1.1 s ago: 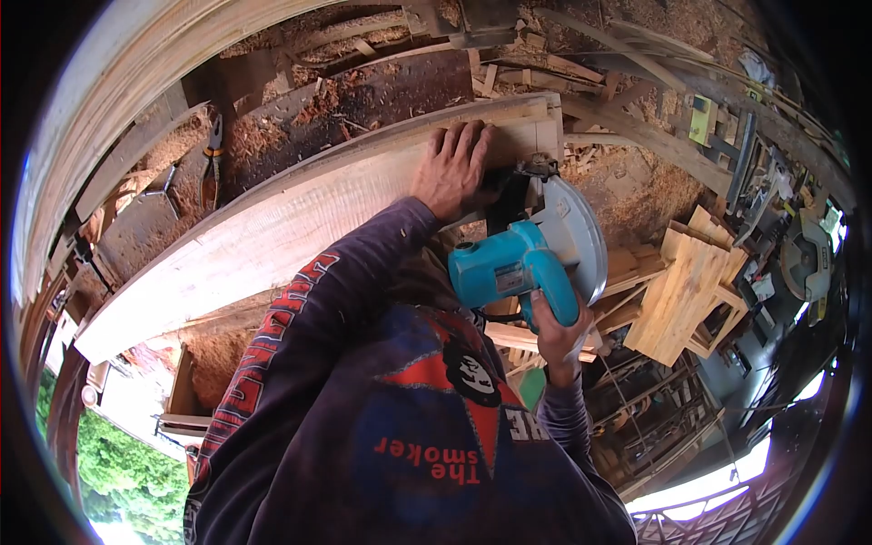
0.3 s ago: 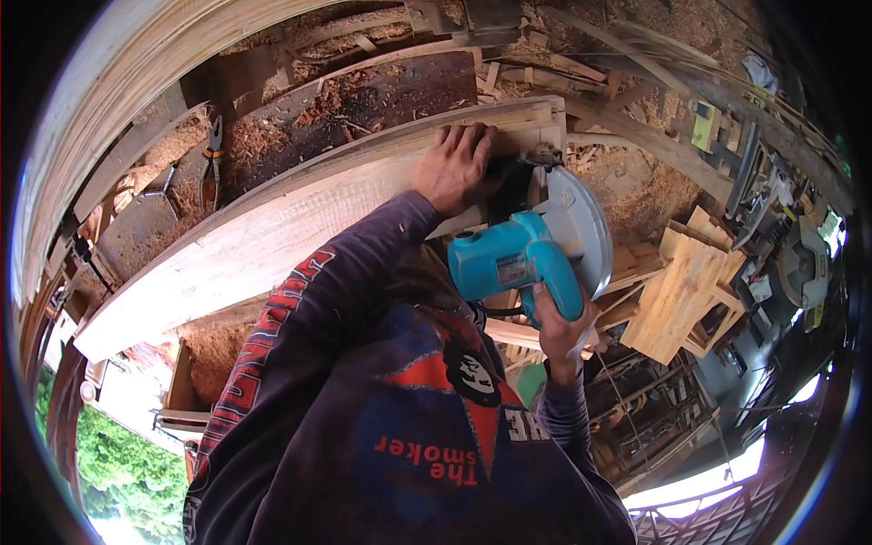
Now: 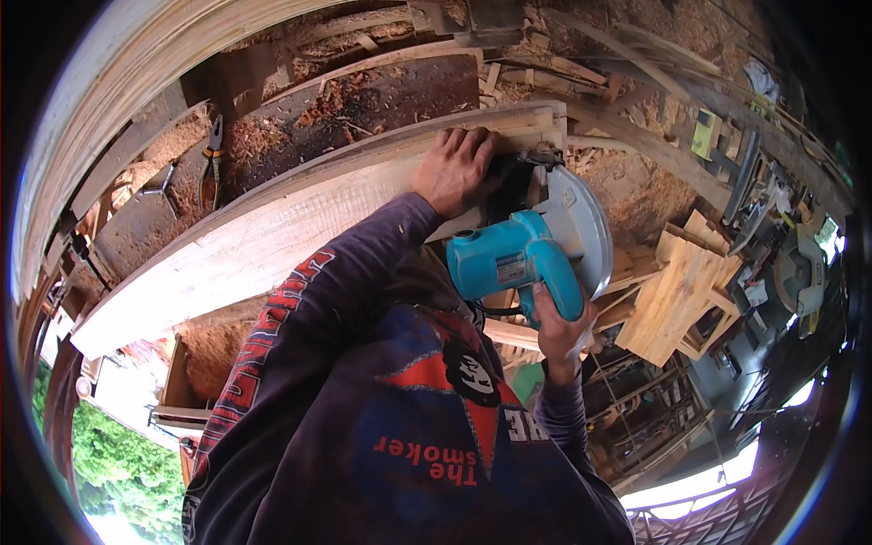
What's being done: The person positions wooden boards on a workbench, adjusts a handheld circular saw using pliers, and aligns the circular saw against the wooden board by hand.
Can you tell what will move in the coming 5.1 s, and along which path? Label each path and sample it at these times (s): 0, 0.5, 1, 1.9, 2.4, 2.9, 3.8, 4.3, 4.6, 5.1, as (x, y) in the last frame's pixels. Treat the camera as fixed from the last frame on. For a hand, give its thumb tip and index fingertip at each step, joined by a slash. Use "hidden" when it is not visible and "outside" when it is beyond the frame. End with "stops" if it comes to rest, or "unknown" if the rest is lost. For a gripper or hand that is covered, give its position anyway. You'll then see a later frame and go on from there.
teal handheld circular saw: (535, 247) (535, 232) (535, 224) (535, 241) (533, 242) (535, 223) (535, 205) (534, 193) (534, 190) (533, 183)
left hand: (501, 174)/(493, 134) (499, 161)/(494, 136) (496, 154)/(491, 131) (495, 182)/(489, 141) (492, 184)/(493, 141) (495, 165)/(494, 133) (489, 141)/(485, 112) (485, 132)/(479, 104) (482, 128)/(476, 106) (480, 122)/(476, 106)
right hand: (535, 290)/(541, 290) (544, 273)/(545, 277) (548, 268)/(546, 267) (535, 294)/(542, 282) (540, 288)/(542, 290) (536, 277)/(544, 273) (541, 260)/(549, 254) (549, 243)/(552, 243) (550, 241)/(554, 242) (552, 236)/(554, 238)

